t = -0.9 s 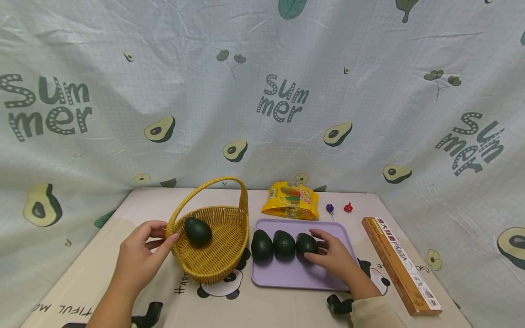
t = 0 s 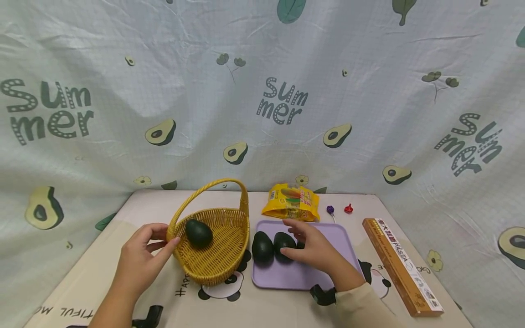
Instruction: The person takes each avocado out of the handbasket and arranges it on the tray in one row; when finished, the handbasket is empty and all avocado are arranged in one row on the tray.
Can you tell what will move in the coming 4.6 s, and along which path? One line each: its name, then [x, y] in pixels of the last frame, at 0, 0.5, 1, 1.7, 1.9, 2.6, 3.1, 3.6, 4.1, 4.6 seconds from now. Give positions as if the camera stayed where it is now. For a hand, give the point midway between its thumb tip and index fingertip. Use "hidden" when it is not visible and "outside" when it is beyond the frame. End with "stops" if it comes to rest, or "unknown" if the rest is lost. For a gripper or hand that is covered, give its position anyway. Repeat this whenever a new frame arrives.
dark green avocado: [199, 233] [199, 233] [199, 233] [199, 233] [199, 233] [199, 233] [198, 233] [198, 232] [202, 230] [206, 223]
right hand: [278, 234] [256, 225] [240, 220] [213, 219] [208, 219] [190, 223] [183, 228] [184, 235] [187, 232] [191, 226]

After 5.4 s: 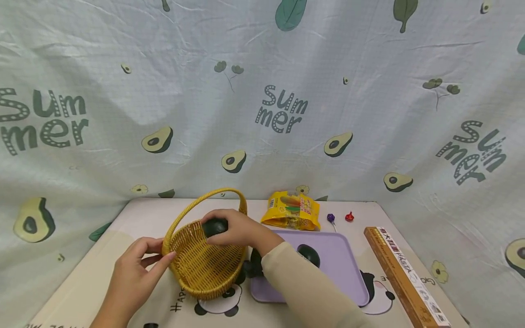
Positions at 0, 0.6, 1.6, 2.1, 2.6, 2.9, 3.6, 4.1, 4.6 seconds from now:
dark green avocado: [216, 229] [234, 226] [264, 223] [286, 225] [299, 230] [309, 233] [324, 244] [332, 254] hidden
right hand: [201, 233] [220, 225] [256, 220] [275, 225] [290, 227] [299, 231] [316, 240] [324, 249] unknown

